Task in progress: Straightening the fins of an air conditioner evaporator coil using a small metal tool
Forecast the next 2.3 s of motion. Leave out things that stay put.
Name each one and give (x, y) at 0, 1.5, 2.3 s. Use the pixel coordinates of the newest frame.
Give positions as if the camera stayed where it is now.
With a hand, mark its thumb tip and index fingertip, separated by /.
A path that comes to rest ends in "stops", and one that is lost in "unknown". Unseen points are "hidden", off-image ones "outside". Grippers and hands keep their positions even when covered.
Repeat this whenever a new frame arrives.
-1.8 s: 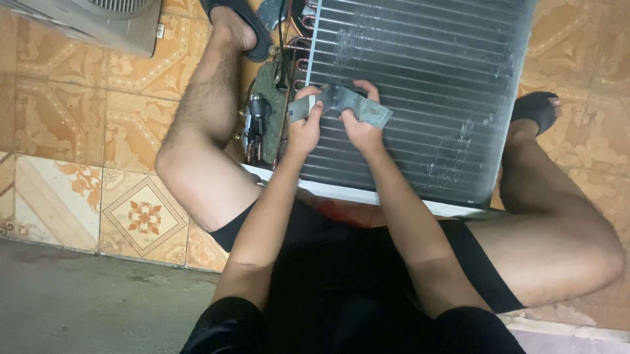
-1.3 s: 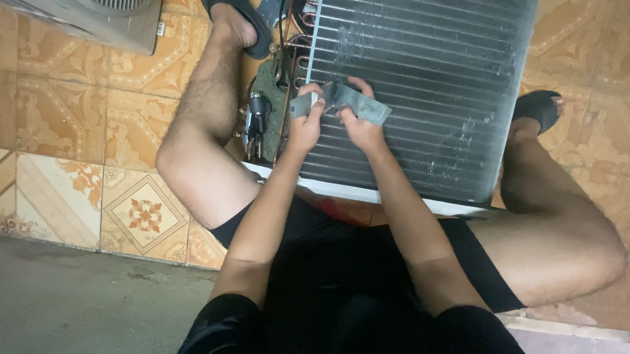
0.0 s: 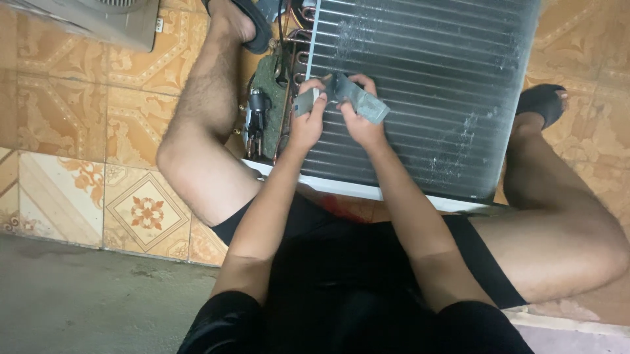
left hand: (323, 94)/(325, 89) (326, 89)/(325, 80) (321, 84)/(324, 68)

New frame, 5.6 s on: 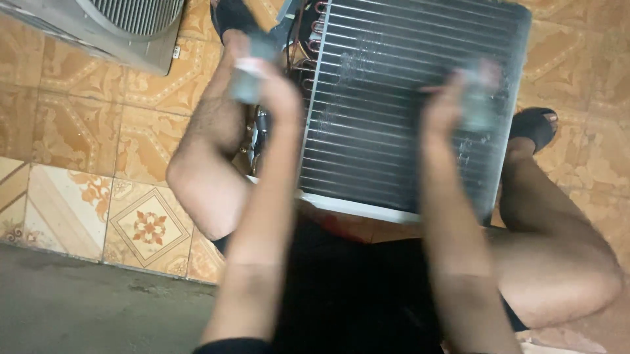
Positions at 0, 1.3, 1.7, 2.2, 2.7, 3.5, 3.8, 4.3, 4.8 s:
narrow metal blade with white band: (251, 67) (295, 127) (299, 129) stops
wide gray metal strip: (477, 96) (351, 125) stops
left hand: (271, 76)/(265, 70) (304, 122)/(307, 110) (310, 124)/(315, 113) stops
right hand: (465, 77)/(437, 85) (331, 134)/(346, 108) (329, 137)/(340, 112) (329, 137)/(341, 113) (329, 134)/(341, 113) (326, 131)/(341, 107) stops

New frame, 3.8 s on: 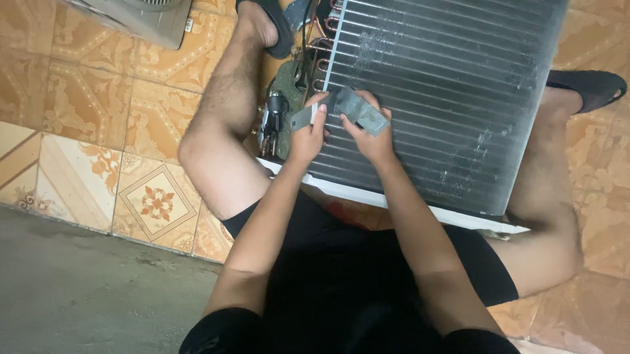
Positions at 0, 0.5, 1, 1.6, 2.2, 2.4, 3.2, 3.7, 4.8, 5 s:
right hand: (340, 119)/(357, 95) (341, 118)/(357, 94) (340, 119)/(357, 94) (341, 121)/(356, 94) (342, 120)/(357, 94) (341, 120)/(357, 94) (341, 120)/(355, 93) (349, 121)/(355, 97) (353, 115)/(356, 97) (357, 114)/(360, 96)

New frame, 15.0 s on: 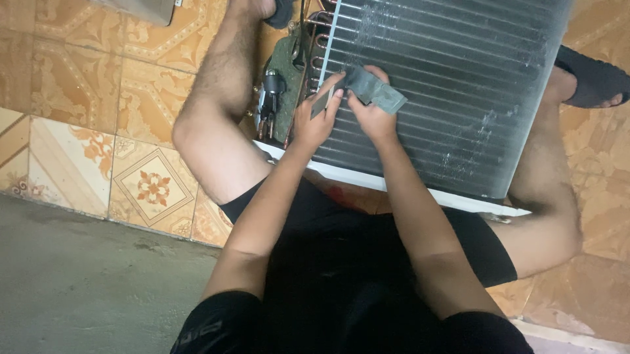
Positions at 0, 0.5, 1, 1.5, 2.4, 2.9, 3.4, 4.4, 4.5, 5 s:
narrow metal blade with white band: (328, 97) (327, 98) (325, 97) (326, 98) (327, 100) (328, 103) (416, 148) (441, 155) stops
wide gray metal strip: (376, 90) (376, 92) (376, 92) (378, 92) (387, 92) (459, 107) (506, 162) (497, 164) stops
left hand: (343, 92)/(347, 75) (341, 92)/(345, 72) (339, 95)/(341, 71) (335, 99)/(336, 74) (337, 99)/(337, 75) (342, 100)/(344, 76) (432, 155)/(437, 139) (453, 171)/(456, 146) stops
right hand: (348, 97)/(365, 71) (349, 99)/(364, 73) (357, 96)/(364, 72) (360, 96)/(376, 66) (376, 95)/(387, 73) (442, 107)/(458, 84) (489, 163)/(503, 144) (480, 166)/(490, 153) stops

